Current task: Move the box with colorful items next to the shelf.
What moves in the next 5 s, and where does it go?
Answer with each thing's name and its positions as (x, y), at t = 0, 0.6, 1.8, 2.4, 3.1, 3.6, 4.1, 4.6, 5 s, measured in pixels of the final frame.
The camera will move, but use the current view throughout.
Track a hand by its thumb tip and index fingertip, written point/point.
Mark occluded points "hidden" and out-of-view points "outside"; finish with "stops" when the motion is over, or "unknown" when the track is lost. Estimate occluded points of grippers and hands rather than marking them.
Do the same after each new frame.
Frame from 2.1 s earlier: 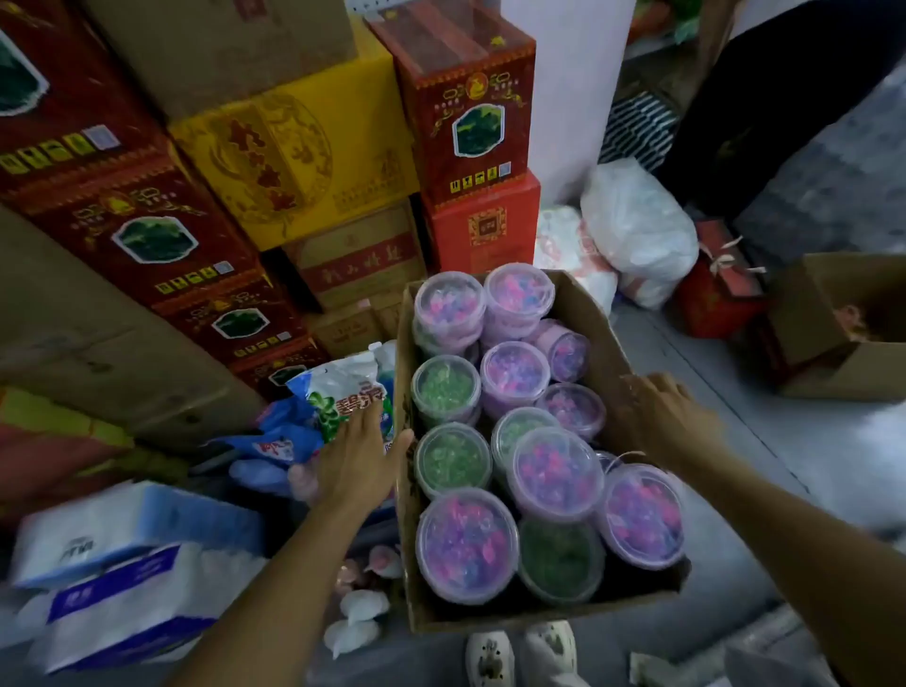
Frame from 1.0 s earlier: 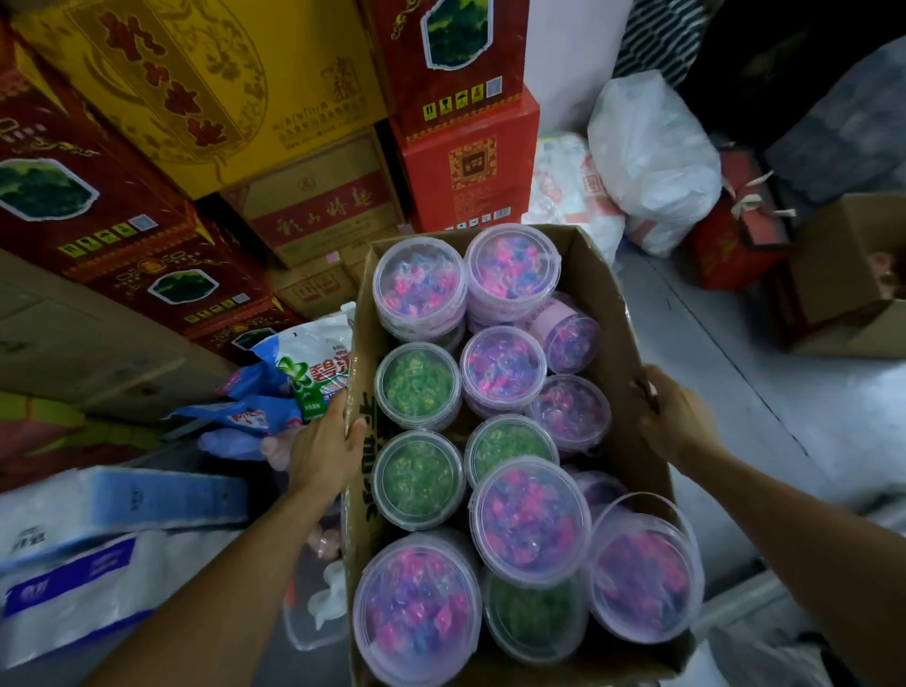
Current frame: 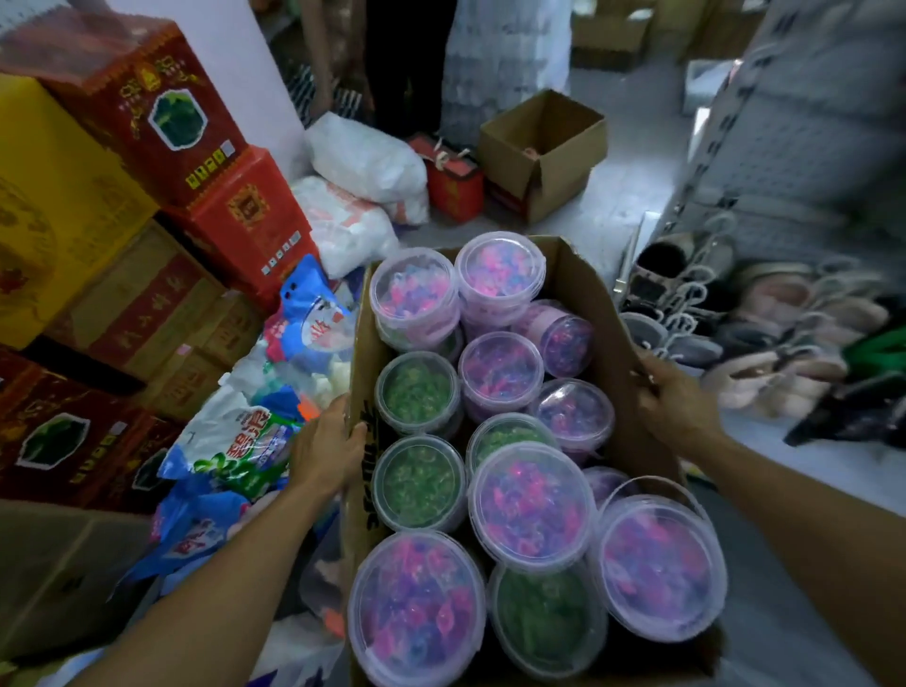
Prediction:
open cardboard box of tubs: (517, 482) (864, 682) outside hidden hidden hidden hidden hidden hidden
pink laundry pod tub: (416, 606) outside outside hidden hidden hidden hidden hidden hidden
pink laundry pod tub: (531, 506) outside outside hidden hidden hidden hidden hidden hidden
pink laundry pod tub: (415, 295) outside hidden hidden hidden hidden hidden hidden hidden
pink laundry pod tub: (658, 568) outside hidden hidden hidden hidden hidden hidden hidden
pink laundry pod tub: (500, 275) outside hidden hidden hidden hidden hidden hidden hidden
pink laundry pod tub: (500, 373) outside hidden hidden hidden hidden hidden hidden hidden
pink laundry pod tub: (556, 340) outside hidden hidden hidden hidden hidden hidden hidden
left hand: (363, 421)/(359, 401) (710, 508)/(710, 483) outside unknown
right hand: (636, 381)/(626, 362) outside unknown

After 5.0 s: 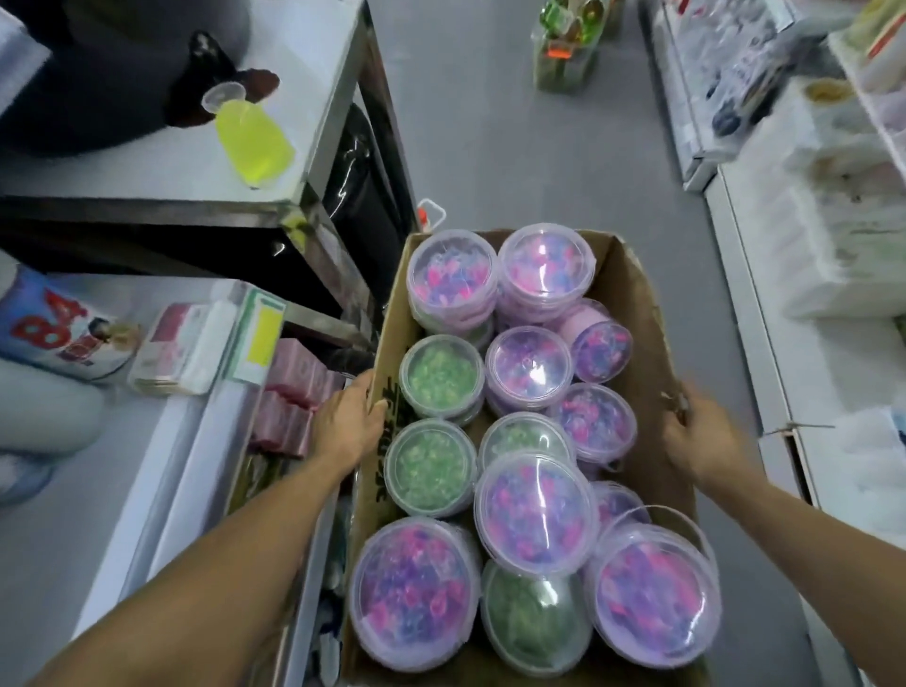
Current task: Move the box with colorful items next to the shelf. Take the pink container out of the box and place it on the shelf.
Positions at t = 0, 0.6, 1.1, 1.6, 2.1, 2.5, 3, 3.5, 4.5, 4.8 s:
open cardboard box of tubs: (524, 460) (515, 451) (508, 443) stops
pink laundry pod tub: (413, 592) (410, 564) (407, 559) (412, 562) outside hidden hidden hidden hidden hidden
pink laundry pod tub: (535, 513) (519, 504) (512, 497) (510, 494) (466, 643) hidden hidden hidden hidden hidden
pink laundry pod tub: (653, 595) (620, 575) stops
pink laundry pod tub: (595, 343) (575, 346) stops
left hand: (381, 399)/(381, 372) (384, 391)/(379, 367) (356, 493)/(339, 471) (379, 576)/(381, 603) outside unknown
right hand: (665, 414)/(662, 394) (633, 414)/(639, 397) (536, 462)/(556, 424) (544, 471)/(555, 487) (527, 555)/(564, 618) unknown

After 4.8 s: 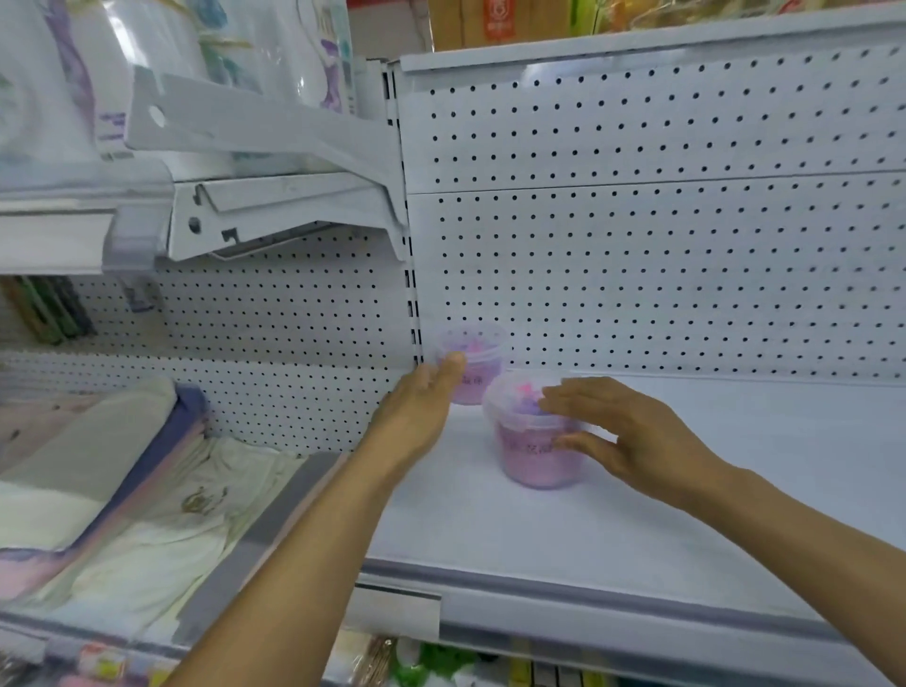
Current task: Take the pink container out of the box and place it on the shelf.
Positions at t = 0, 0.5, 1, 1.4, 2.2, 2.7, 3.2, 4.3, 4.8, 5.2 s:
pink laundry pod tub: (538, 432) (565, 375) (558, 364) (555, 354) stops
left hand: (455, 354)/(449, 368) (470, 356)/(469, 339) (492, 361)/(474, 321) (703, 522)/(662, 431) unknown
right hand: (559, 440)/(541, 402) (580, 375)/(571, 346) (580, 378)/(578, 332) (828, 537)/(848, 465) unknown

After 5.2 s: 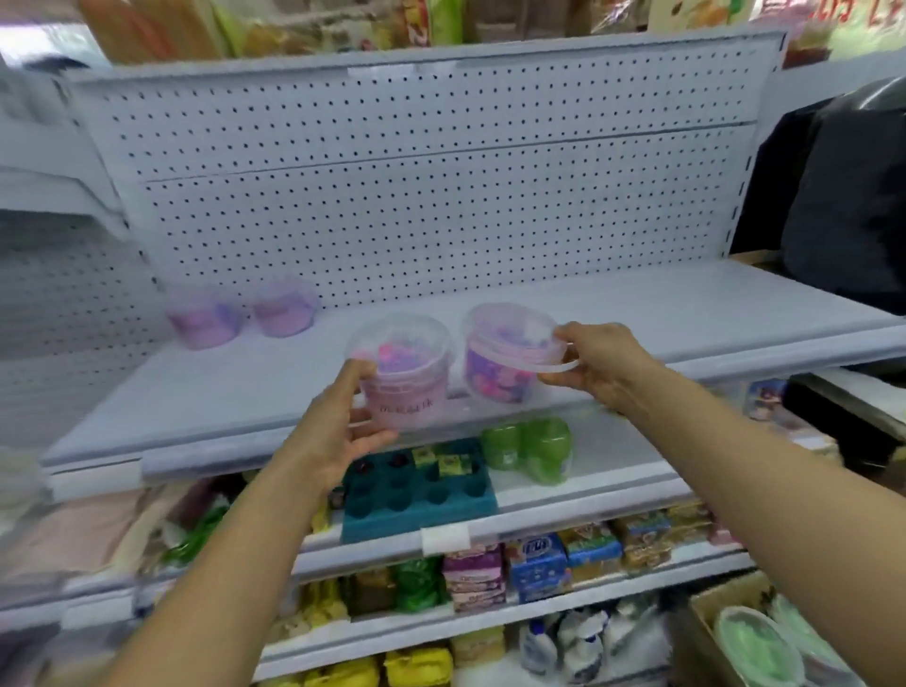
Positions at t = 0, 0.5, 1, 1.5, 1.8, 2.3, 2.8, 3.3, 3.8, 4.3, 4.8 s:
pink laundry pod tub: (402, 371) (300, 334) (302, 326) (299, 329) (300, 328) (293, 333) (286, 333) (289, 328) (282, 330) (281, 328) (420, 322)
pink laundry pod tub: (508, 353) (423, 342) (409, 338) (397, 325) (400, 324) (412, 322) (397, 323) (401, 320) (395, 320) (362, 303) (364, 301)
left hand: (378, 366)/(382, 377) (275, 327)/(282, 342) (278, 319)/(288, 334) (274, 320)/(284, 336) (274, 321)/(284, 339) (266, 325)/(274, 344) (259, 324)/(267, 344) (263, 320)/(270, 340) (254, 323)/(264, 343) (253, 318)/(262, 341) (399, 289)/(404, 318)
right hand: (550, 336)/(550, 346) (453, 318)/(453, 314) (404, 337)/(398, 310) (396, 286)/(424, 310) (414, 316)/(402, 309) (419, 354)/(398, 298) (404, 321)/(389, 295) (373, 269)/(373, 252) (394, 321)/(388, 293) (348, 306)/(356, 268) (418, 311)/(409, 288)

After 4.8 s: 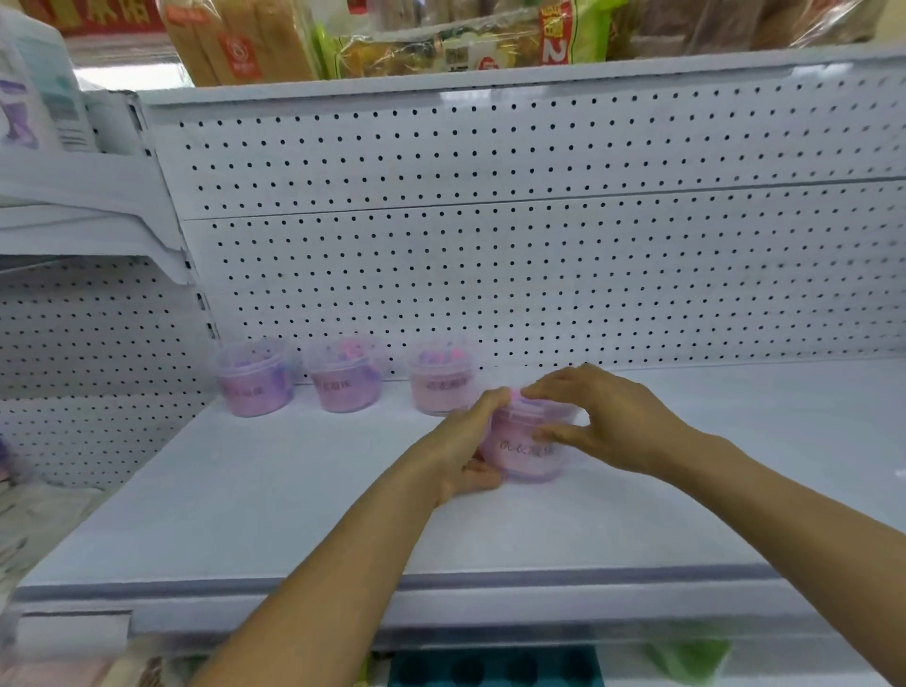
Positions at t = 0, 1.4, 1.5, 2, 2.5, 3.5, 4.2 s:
pink laundry pod tub: (527, 432) (545, 371) stops
pink laundry pod tub: hidden outside outside outside outside outside (644, 583)
left hand: (505, 389)/(505, 425) (895, 575)/(848, 497) outside outside outside outside (369, 664)/(373, 682)
right hand: (532, 426)/(518, 386) outside outside outside outside outside (743, 569)/(763, 600)

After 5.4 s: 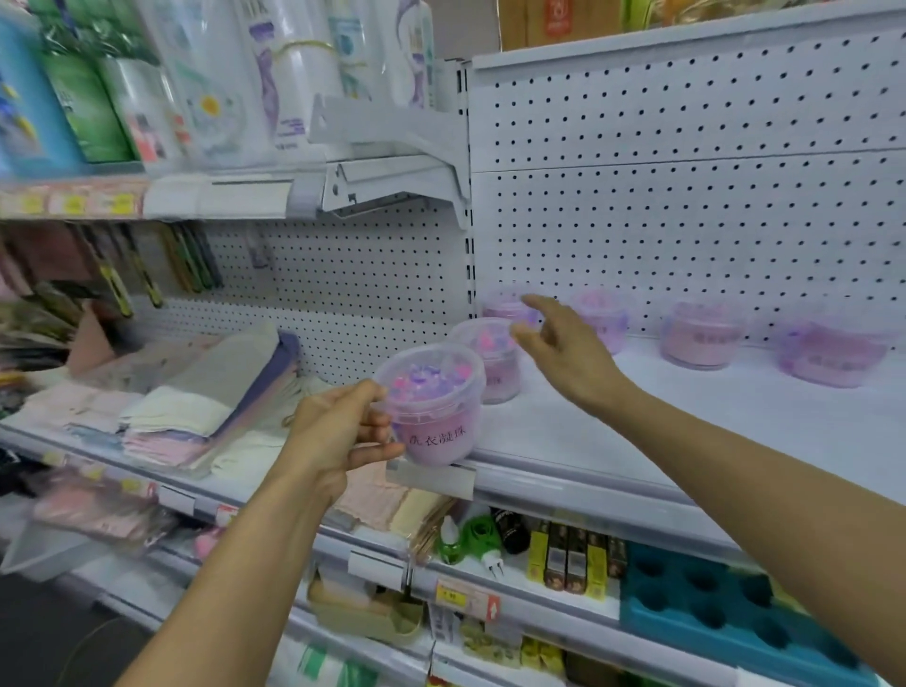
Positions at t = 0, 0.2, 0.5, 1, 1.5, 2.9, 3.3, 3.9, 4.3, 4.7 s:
pink laundry pod tub: (487, 357) (489, 357) (493, 357) (493, 348) (506, 357) hidden hidden hidden hidden hidden
pink laundry pod tub: (430, 402) (484, 400) (585, 376) (597, 360) (618, 367) hidden hidden hidden hidden hidden
left hand: (387, 394)/(387, 399) (443, 383)/(443, 389) (485, 353)/(488, 339) (483, 355)/(494, 335) (652, 456)/(627, 395) unknown
right hand: (512, 325)/(521, 294) (504, 425)/(485, 375) (606, 385)/(597, 354) (612, 376)/(604, 345) (763, 473)/(773, 423) unknown

